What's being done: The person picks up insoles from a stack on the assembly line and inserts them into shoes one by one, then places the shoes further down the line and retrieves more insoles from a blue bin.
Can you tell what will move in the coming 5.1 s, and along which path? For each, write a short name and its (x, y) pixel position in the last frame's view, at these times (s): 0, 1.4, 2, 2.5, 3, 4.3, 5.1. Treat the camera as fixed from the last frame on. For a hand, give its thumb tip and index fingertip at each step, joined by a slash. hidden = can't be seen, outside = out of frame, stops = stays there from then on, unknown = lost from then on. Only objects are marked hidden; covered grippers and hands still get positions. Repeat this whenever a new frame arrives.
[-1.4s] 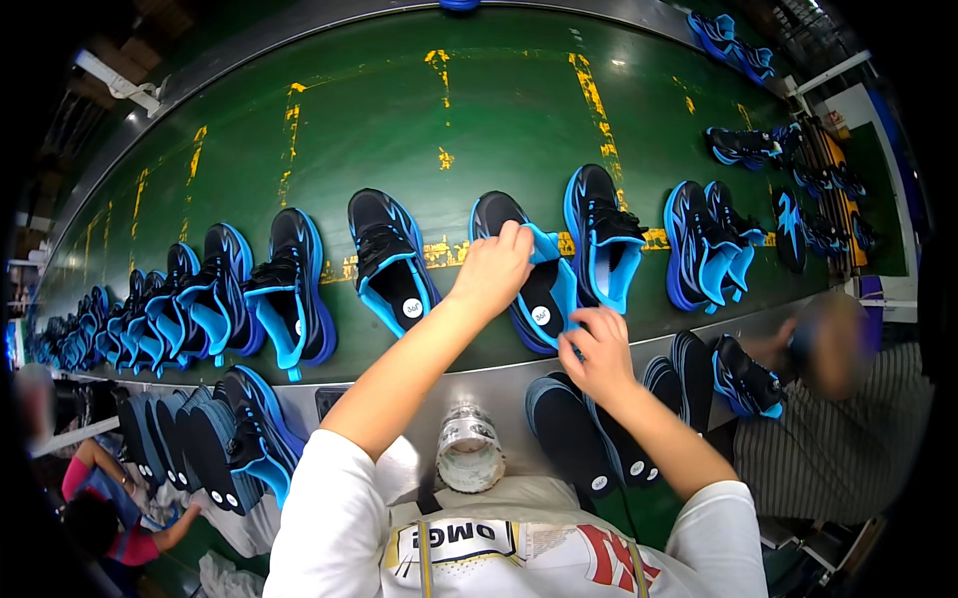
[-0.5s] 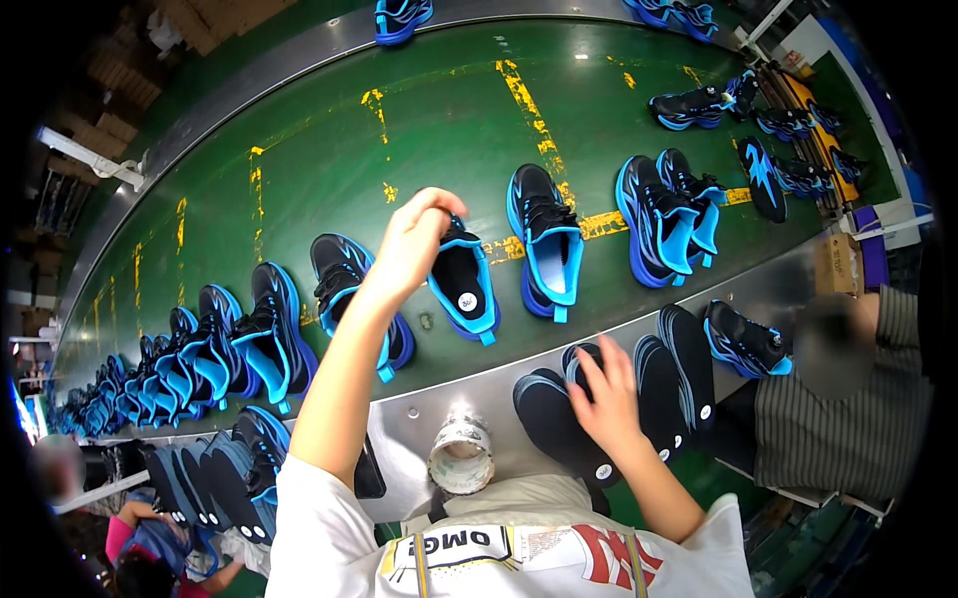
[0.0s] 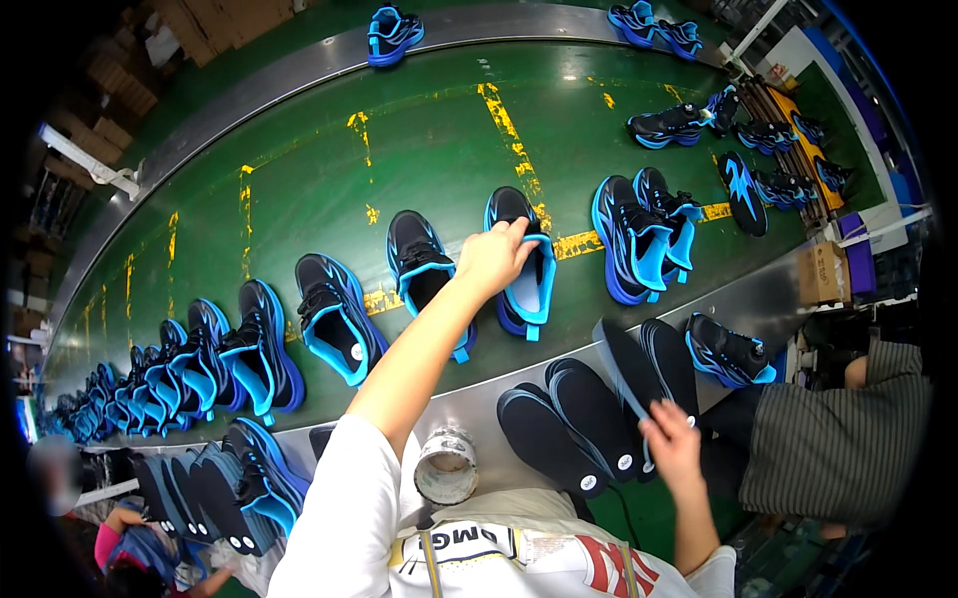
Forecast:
black and blue sneaker: (519, 263) (533, 277) (530, 277) (525, 281) (523, 285) hidden hidden
black insole with blue underside: (632, 374) hidden hidden (538, 289) (540, 305) hidden hidden
clear plastic bag of insoles: hidden hidden hidden hidden hidden (334, 558) (370, 523)
left hand: (534, 243)/(522, 223) (547, 255)/(527, 256) (539, 254)/(521, 252) (523, 251)/(512, 255) (519, 275)/(509, 283) (585, 418)/(573, 394) (476, 477)/(484, 475)
right hand: (644, 426)/(653, 408) (541, 301)/(545, 296) (554, 320)/(538, 296) (548, 324)/(553, 320) (567, 366)/(570, 350) (523, 560)/(504, 537) (518, 512)/(520, 504)

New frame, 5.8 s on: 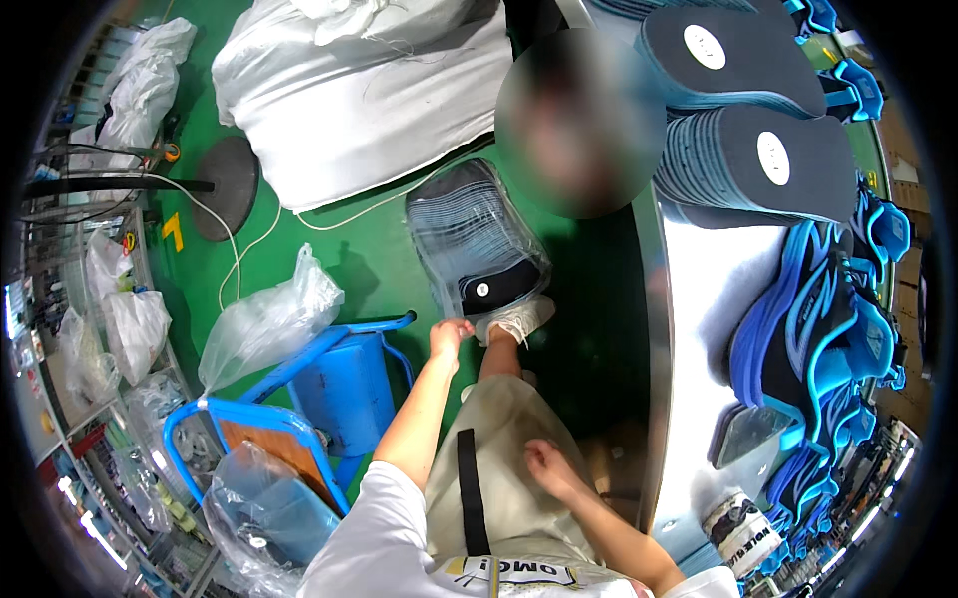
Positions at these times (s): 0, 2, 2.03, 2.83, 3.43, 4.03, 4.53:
clear plastic bag of insoles: (476, 247) (487, 188) (488, 187) (496, 199) (496, 199) hidden hidden
left hand: (459, 326)/(466, 328) (539, 274)/(543, 268) (539, 273)/(543, 267) (501, 327)/(499, 321) (512, 434)/(508, 430) unknown
right hand: (526, 457)/(528, 448) (547, 106)/(568, 103) (550, 111)/(571, 106) (522, 379)/(526, 371) (620, 575)/(632, 559) (634, 578)/(647, 579) outside

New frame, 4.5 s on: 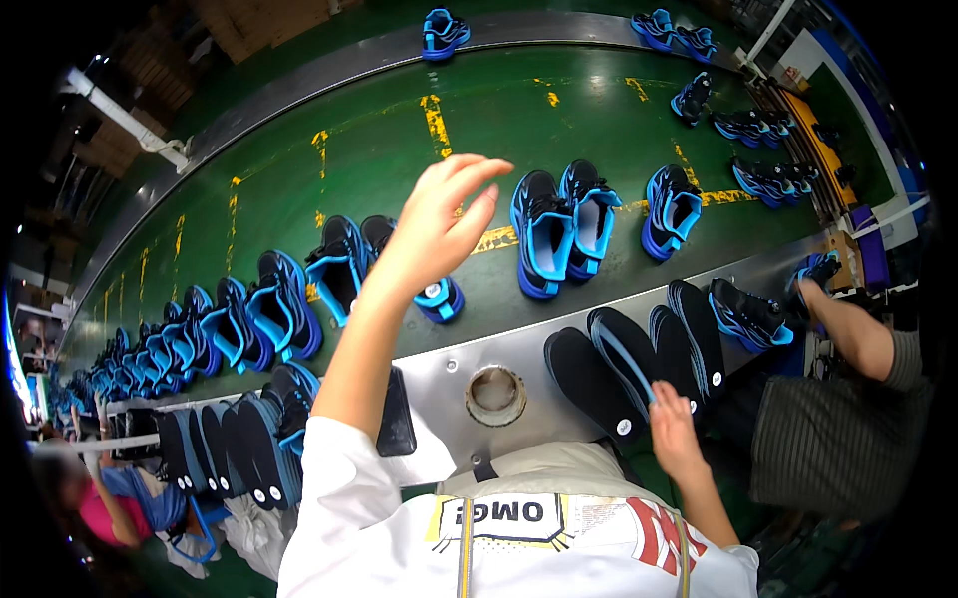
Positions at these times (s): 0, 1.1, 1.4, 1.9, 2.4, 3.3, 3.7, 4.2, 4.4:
black and blue sneaker: (540, 235) (525, 252) (529, 254) (529, 256) (531, 259) (513, 271) (510, 245) (501, 242) (501, 242)
black insole with blue underside: (626, 359) (536, 259) (548, 270) (536, 265) (539, 269) (541, 278) (541, 278) hidden hidden
black insole with blue underside: hidden hidden hidden hidden hidden (699, 345) (699, 345) (699, 326) (725, 274)
left hand: (498, 208)/(512, 176) (534, 216)/(527, 229) (534, 223)/(525, 228) (533, 225)/(524, 240) (532, 227)/(523, 234) (528, 272)/(526, 255) (478, 197)/(470, 199) (582, 207)/(587, 173) (588, 196)/(575, 175)
right hand: (654, 409)/(656, 387) (539, 274)/(546, 270) (557, 292)/(560, 289) (540, 279)/(545, 280) (545, 292)/(548, 290) (575, 342)/(573, 323) (615, 333)/(618, 299) (705, 372)/(711, 357) (729, 308)/(726, 304)

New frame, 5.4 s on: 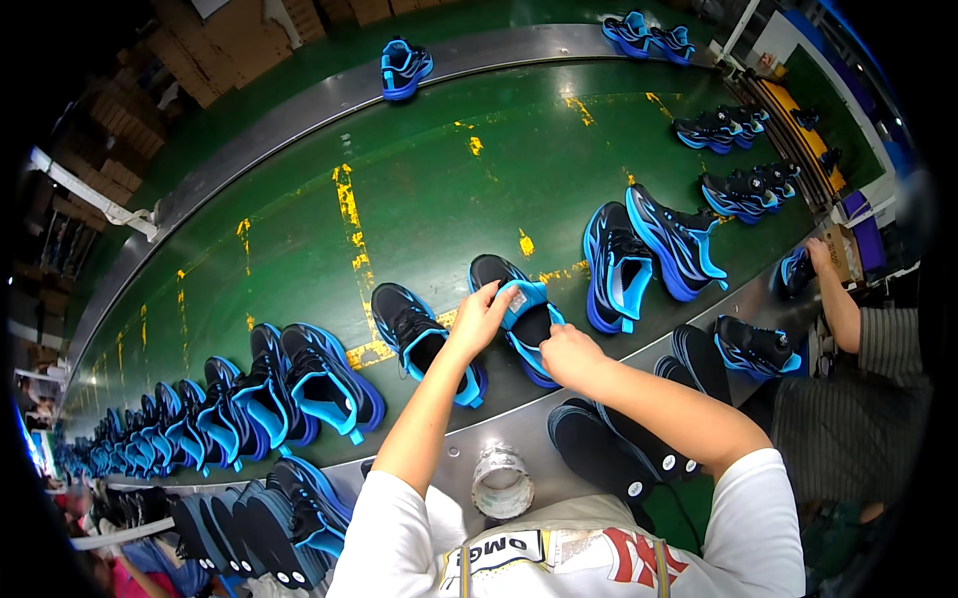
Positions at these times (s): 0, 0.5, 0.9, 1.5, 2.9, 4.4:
black and blue sneaker: (519, 318) (519, 320) (521, 319) (522, 321) (481, 327) (474, 328)
black and blue sneaker: (617, 268) (617, 268) (617, 268) (617, 268) (617, 268) (584, 289)
black insole with blue underside: hidden hidden hidden (649, 399) (674, 405) (611, 299)
left hand: (512, 289)/(507, 293) (510, 293)/(507, 303) (509, 292)/(494, 275) (518, 322)/(505, 299) (445, 309)/(436, 297) (585, 251)/(568, 271)
right hand: (549, 360)/(551, 355) (542, 354)/(544, 346) (541, 354)/(544, 349) (566, 387)/(567, 374) (633, 472)/(643, 434) (615, 323)/(614, 320)

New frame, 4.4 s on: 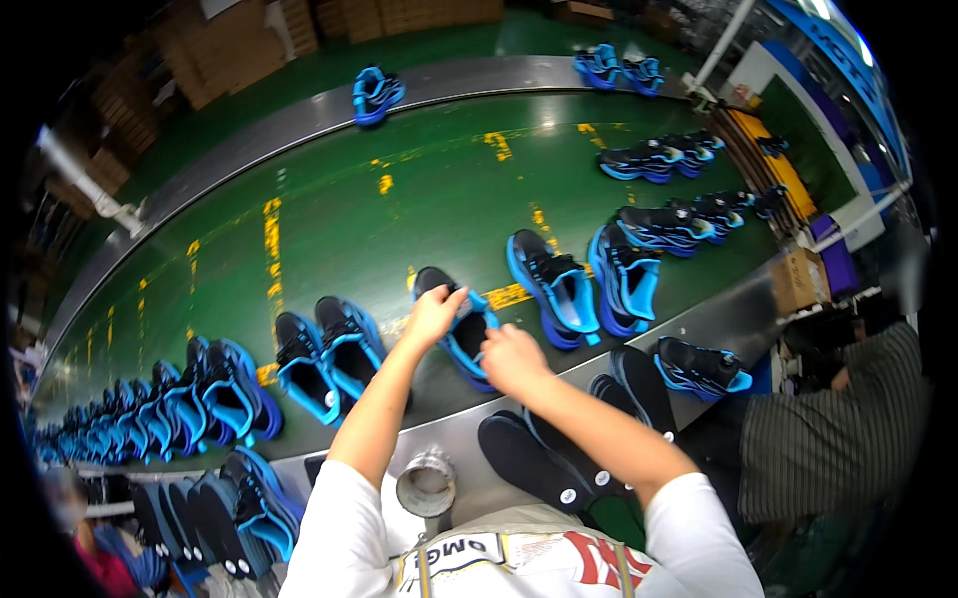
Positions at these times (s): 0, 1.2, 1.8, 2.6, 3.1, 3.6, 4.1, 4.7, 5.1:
black and blue sneaker: (461, 326) (461, 330) (459, 326) (446, 330) (433, 323) stops
black and blue sneaker: (552, 289) (552, 289) (552, 289) (552, 289) (552, 289) (552, 292) (547, 302) stops
black insole with blue underside: (473, 338) (470, 338) (476, 345) (454, 335) stops
black insole with blue underside: hidden hidden hidden (635, 403) (649, 410) (677, 342) (563, 304) stops
left hand: (466, 289)/(453, 307) (460, 299)/(448, 322) (464, 308)/(458, 294) (436, 325)/(434, 318) (378, 253)/(382, 262) (561, 278)/(545, 254) (549, 278)/(536, 290) stops
right hand: (494, 360)/(495, 357) (482, 360)/(488, 358) (487, 385)/(501, 375) (491, 396)/(486, 377) (606, 460)/(617, 426) (683, 373)/(680, 370) (558, 331)/(563, 329) (560, 334)/(559, 332) (554, 340)/(555, 335)

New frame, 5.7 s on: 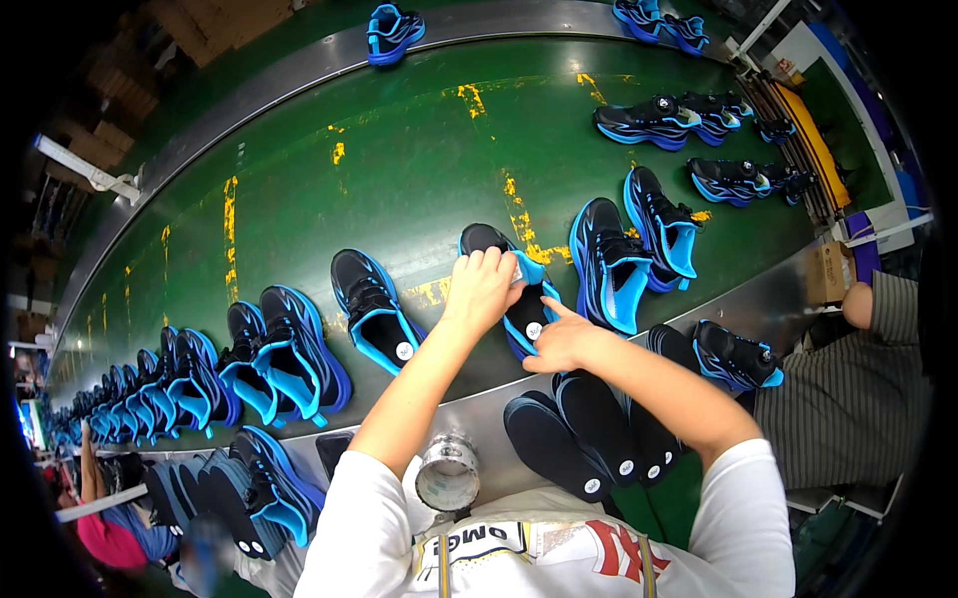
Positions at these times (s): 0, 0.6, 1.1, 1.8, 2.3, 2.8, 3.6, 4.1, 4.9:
black and blue sneaker: (512, 292) (510, 304) (493, 292) (493, 283) stops
black and blue sneaker: (609, 268) (609, 268) (609, 268) (609, 272) (569, 282) (560, 280) (561, 282) stops
black insole with blue underside: hidden (564, 443) (564, 443) (590, 438) (660, 321) (575, 285) (570, 287) (573, 290) (580, 310)
left hand: (517, 283)/(506, 267) (510, 313)/(502, 309) (472, 259)/(470, 261) (625, 272)/(617, 229) (576, 244)/(554, 240) (575, 255)/(547, 247) (572, 250)/(549, 263) (566, 251)/(558, 238) (562, 296)/(555, 294)
right hand: (527, 360)/(555, 355) (553, 397)/(550, 380) (540, 407)/(541, 381) (608, 484)/(624, 458) (674, 347)/(678, 348) (568, 314)/(576, 302) (567, 313)/(567, 311) (580, 326)/(586, 326) (590, 372)/(592, 355)

